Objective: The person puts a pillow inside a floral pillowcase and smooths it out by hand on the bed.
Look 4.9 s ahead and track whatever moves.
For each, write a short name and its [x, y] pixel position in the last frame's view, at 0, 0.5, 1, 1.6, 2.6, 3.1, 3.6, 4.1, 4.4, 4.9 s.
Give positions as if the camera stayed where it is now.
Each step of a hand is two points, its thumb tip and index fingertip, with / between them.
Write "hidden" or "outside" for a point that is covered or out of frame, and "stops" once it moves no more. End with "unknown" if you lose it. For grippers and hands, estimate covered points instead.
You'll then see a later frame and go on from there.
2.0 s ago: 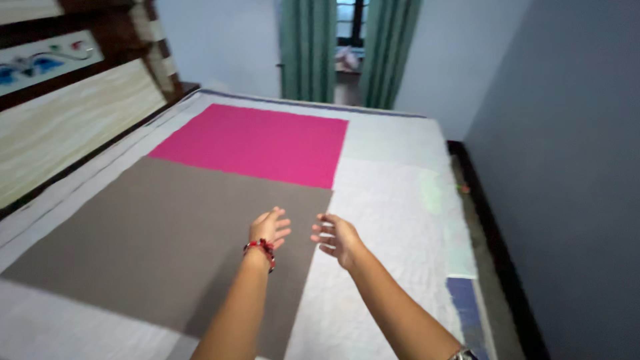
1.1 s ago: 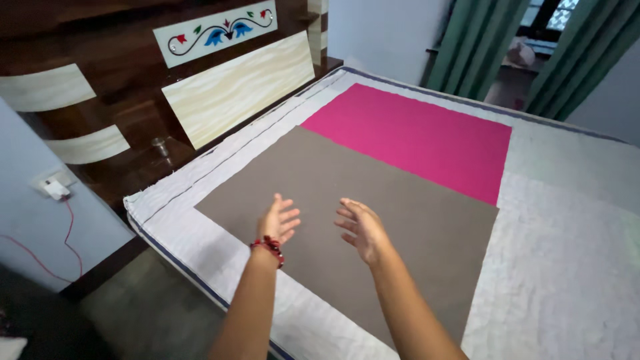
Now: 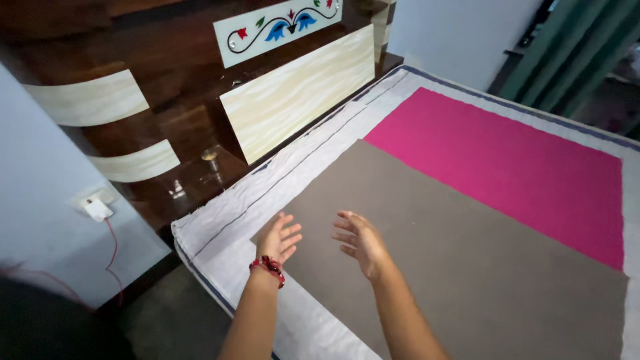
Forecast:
floral pillowcase: hidden hidden outside outside [134, 358] [139, 355] [113, 347] [43, 334] [50, 297] [61, 298]
left hand: [281, 213]/[292, 216] [226, 204]/[240, 209] [185, 200]/[193, 201] [98, 265]/[98, 271] [131, 355]/outside [133, 349]/outside outside [41, 278]/[13, 308] [40, 286]/[3, 307] [79, 333]/[63, 345]
right hand: [350, 214]/[339, 214] [272, 194]/[264, 193] [228, 177]/[219, 182] [149, 205]/[136, 220] [126, 350]/[92, 327] [133, 354]/[98, 335] [115, 336]/[83, 322] [100, 322]/[65, 321] [68, 276]/[58, 283] [61, 252]/[64, 262]

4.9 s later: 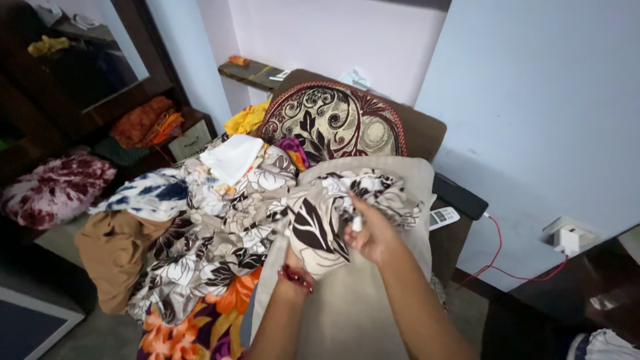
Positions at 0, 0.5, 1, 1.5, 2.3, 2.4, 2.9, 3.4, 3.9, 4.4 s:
floral pillowcase: [335, 215] [339, 202] [340, 176] [356, 200] [327, 217] [328, 218] [330, 215] [342, 219] stops
left hand: [315, 239]/[310, 233] [257, 218]/[207, 211] [341, 234]/[315, 198] [290, 212]/[290, 220] [333, 262]/[319, 240] [331, 262]/[322, 241] [329, 265]/[318, 247] [326, 268]/[315, 248] stops
right hand: [353, 198]/[348, 204] [390, 187]/[389, 203] [358, 184]/[355, 177] [390, 227]/[408, 219] [332, 261]/[320, 222] [329, 259]/[321, 222] [325, 258]/[321, 223] [381, 260]/[402, 254] [382, 261]/[391, 254] [380, 260]/[389, 255]

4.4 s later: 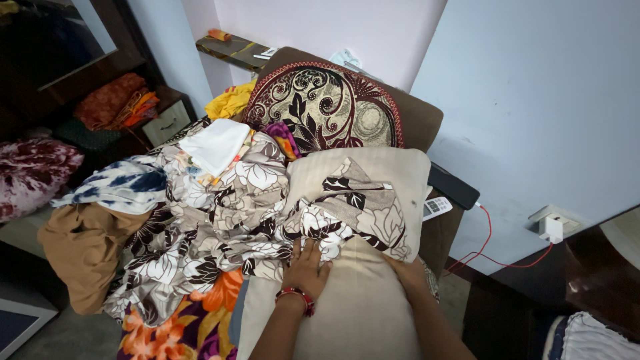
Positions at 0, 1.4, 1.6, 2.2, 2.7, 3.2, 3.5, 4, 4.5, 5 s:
cream pillow: [350, 264] [354, 254] [368, 260] [347, 268] [356, 270] [381, 293] [417, 342] outside outside hidden
floral pillowcase: [342, 213] [336, 204] [355, 210] [331, 225] [344, 222] [368, 231] [407, 265] outside outside outside
left hand: [328, 265]/[316, 244] [310, 247]/[294, 233] [322, 257]/[294, 251] [273, 287]/[246, 300] [284, 274]/[263, 274] [302, 263]/[285, 262] [331, 281]/[316, 275] [526, 349]/[489, 329] outside outside
right hand: [384, 254]/[392, 249] [403, 241]/[409, 229] [418, 239]/[420, 229] [388, 255]/[388, 243] [410, 262]/[410, 253] [439, 285]/[440, 278] [479, 341]/[474, 334] outside outside unknown

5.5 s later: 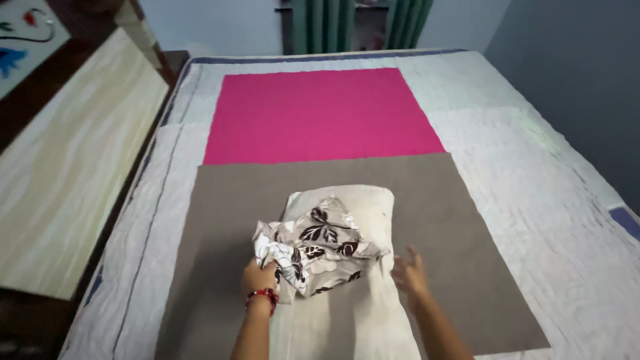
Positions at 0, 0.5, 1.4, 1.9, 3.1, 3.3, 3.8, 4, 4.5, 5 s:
floral pillowcase: [315, 250] [349, 259] [345, 262] [357, 282] [353, 273] [338, 254] [326, 220] [317, 263] [332, 260] [310, 251]
left hand: [274, 263]/[269, 265] [331, 244]/[340, 238] [310, 213]/[322, 213] [329, 252]/[309, 254] [340, 246]/[328, 211] [300, 246]/[297, 221] [205, 237]/[198, 229] [281, 236]/[281, 223] [268, 258]/[264, 245] [186, 230]/[184, 220]
right hand: [399, 258]/[408, 249] [371, 280]/[374, 258] [363, 279]/[367, 229] [352, 266]/[344, 268] [374, 208]/[369, 199] [403, 182]/[398, 170] [414, 170]/[418, 154] [343, 237]/[334, 189] [372, 209]/[365, 198] [394, 210]/[390, 200]

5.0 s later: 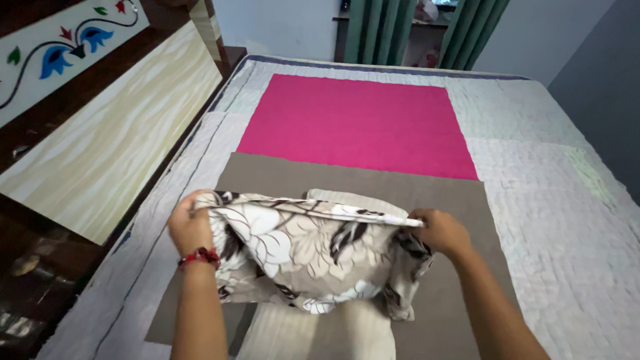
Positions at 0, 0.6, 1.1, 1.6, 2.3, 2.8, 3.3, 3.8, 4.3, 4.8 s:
floral pillowcase: [315, 250] [255, 187] [303, 242] [319, 253] [321, 258] [307, 267] [312, 282] [326, 218] [377, 186] [385, 238]
left hand: [207, 202]/[207, 192] [60, 200]/[68, 191] [334, 288]/[336, 278] [348, 318]/[346, 311] [326, 276]/[314, 262] [306, 295]/[306, 300] [316, 245]/[323, 253] [267, 176]/[263, 179] [346, 153]/[345, 153] [340, 261]/[342, 257]
right hand: [410, 231]/[409, 220] [427, 143]/[412, 135] [380, 289]/[374, 283] [332, 327]/[327, 320] [329, 322]/[322, 304] [328, 345]/[321, 328] [366, 275]/[368, 263] [429, 162]/[421, 151] [431, 189]/[415, 185] [340, 285]/[336, 283]

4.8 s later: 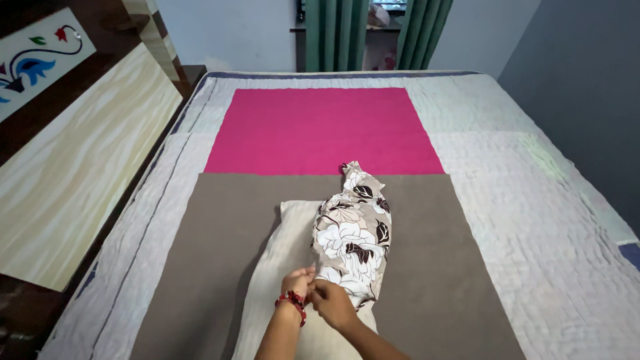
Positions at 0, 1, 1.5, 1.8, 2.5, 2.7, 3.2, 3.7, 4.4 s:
cream pillow: [298, 275] [298, 275] [298, 275] [298, 275] [298, 275] [298, 275] [298, 275] [298, 275] [292, 319]
floral pillowcase: [352, 240] [326, 277] [312, 304] [304, 320] [304, 334] [310, 330] [310, 324] [295, 326] [314, 307]
left hand: [312, 269]/[314, 265] [247, 295]/[243, 283] [243, 344]/[235, 340] [234, 344]/[230, 352] [242, 354]/[231, 357] [255, 358]/[232, 348] [272, 334]/[267, 325] [286, 291]/[296, 283] [290, 265]/[280, 262]
right hand: [312, 293]/[309, 293] [351, 309]/[351, 309] outside/[362, 359] outside outside outside outside outside outside

